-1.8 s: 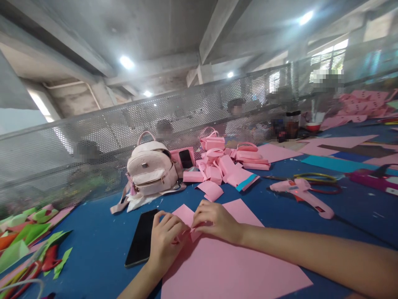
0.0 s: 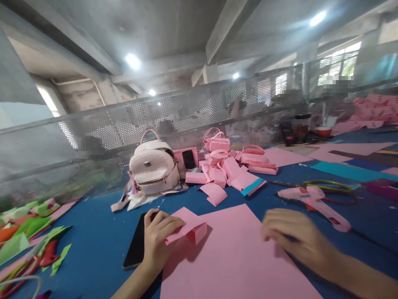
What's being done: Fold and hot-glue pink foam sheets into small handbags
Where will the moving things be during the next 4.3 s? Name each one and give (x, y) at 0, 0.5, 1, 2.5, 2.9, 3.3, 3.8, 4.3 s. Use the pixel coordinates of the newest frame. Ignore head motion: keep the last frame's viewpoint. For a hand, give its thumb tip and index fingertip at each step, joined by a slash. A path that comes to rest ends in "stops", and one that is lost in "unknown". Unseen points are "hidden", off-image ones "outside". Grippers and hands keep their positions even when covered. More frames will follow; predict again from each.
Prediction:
pink hot glue gun: (311, 199) (313, 199) (238, 213) (226, 215) (228, 219) (231, 223) (232, 234) (235, 241)
right hand: (267, 232)/(270, 245) (309, 208)/(307, 202) (235, 231)/(236, 237) (224, 227)/(228, 242) (230, 233)/(235, 241) (231, 232)/(245, 237) (240, 240)/(249, 245) (253, 243)/(251, 246)

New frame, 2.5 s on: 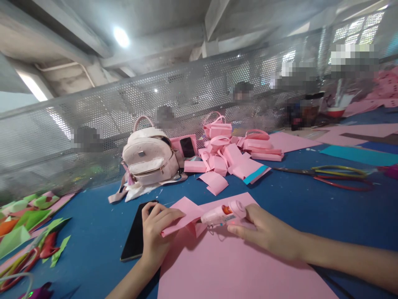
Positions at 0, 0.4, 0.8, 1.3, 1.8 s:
pink hot glue gun: (229, 214) (232, 219) (235, 223) (237, 236) (239, 243)
right hand: (226, 224)/(231, 239) (233, 230)/(238, 238) (234, 228)/(250, 234) (244, 236)/(254, 241) (259, 239)/(256, 242)

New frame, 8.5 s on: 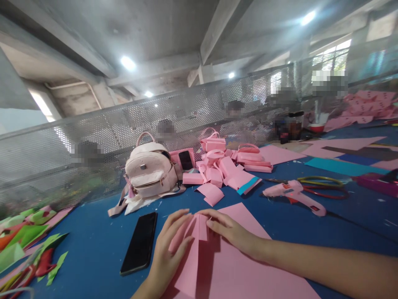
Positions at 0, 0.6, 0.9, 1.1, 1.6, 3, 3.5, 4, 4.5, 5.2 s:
left hand: (189, 235)/(192, 216) (193, 234)/(199, 223) (192, 234)/(200, 224) (192, 235)/(200, 224) (191, 242)/(199, 220) (192, 244)/(199, 219) (191, 246)/(200, 220) (190, 247)/(199, 220) (187, 246)/(199, 223) (187, 249)/(200, 226)
right hand: (206, 220)/(197, 214) (204, 230)/(196, 219) (203, 230)/(196, 220) (204, 229)/(196, 219) (205, 223)/(198, 215) stops

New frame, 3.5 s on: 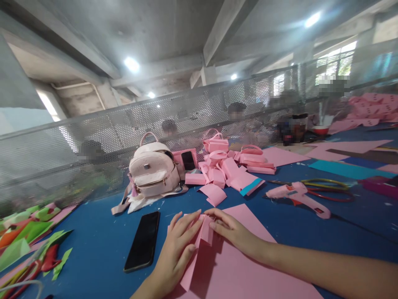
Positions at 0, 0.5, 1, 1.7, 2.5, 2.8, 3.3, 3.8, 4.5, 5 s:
folded pink foam piece: (200, 241) (200, 241) (200, 241) (200, 240) (200, 242) (200, 243) (200, 243) (200, 229) (196, 227) (198, 230)
left hand: (196, 244)/(204, 219) (195, 245)/(204, 219) (192, 245)/(203, 222) (192, 247)/(204, 225) (191, 247)/(204, 230) (190, 245)/(205, 234) (190, 243)/(205, 237) (205, 264)/(199, 218) (187, 236)/(197, 223) (191, 235)/(198, 229)
right hand: (209, 221)/(202, 215) (210, 221)/(203, 215) (209, 221)/(202, 215) (210, 221)/(203, 216) (210, 221)/(203, 215) (210, 221)/(203, 216) (210, 221)/(203, 217) (209, 224)/(207, 213) (208, 232)/(207, 218) (208, 234)/(206, 227)

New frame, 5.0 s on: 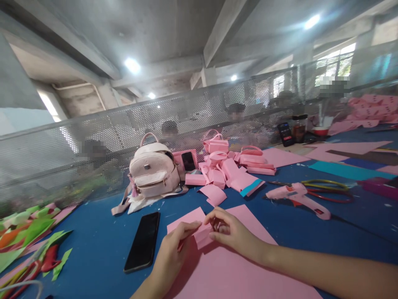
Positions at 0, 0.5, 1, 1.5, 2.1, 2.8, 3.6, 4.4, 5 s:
left hand: (191, 236)/(198, 230) (197, 246)/(204, 246) (200, 245)/(206, 248) (203, 246)/(208, 250) (203, 247)/(207, 254) (203, 246)/(208, 253) (203, 245)/(210, 242) (198, 244)/(209, 241) (199, 242)/(206, 240)
right hand: (208, 234)/(207, 227) (207, 245)/(206, 238) (206, 246)/(208, 243) (205, 248)/(209, 244) (205, 247)/(209, 243) (206, 246)/(209, 244) (208, 246)/(210, 246) (210, 238)/(208, 244) (206, 244)/(207, 245)

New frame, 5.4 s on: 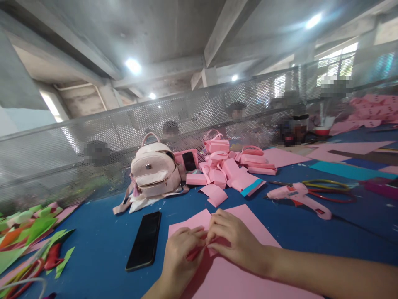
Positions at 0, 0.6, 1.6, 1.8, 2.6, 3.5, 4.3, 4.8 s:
left hand: (203, 240)/(211, 244) (198, 239)/(205, 241) (192, 234)/(198, 235) (192, 233)/(198, 234) (189, 231)/(196, 232) stops
right hand: (207, 244)/(210, 245) (212, 226)/(215, 230) (213, 227)/(216, 229) (212, 223)/(218, 228) (220, 209)/(222, 218) (219, 211)/(223, 221) (216, 221)/(219, 225) (215, 219)/(215, 224)

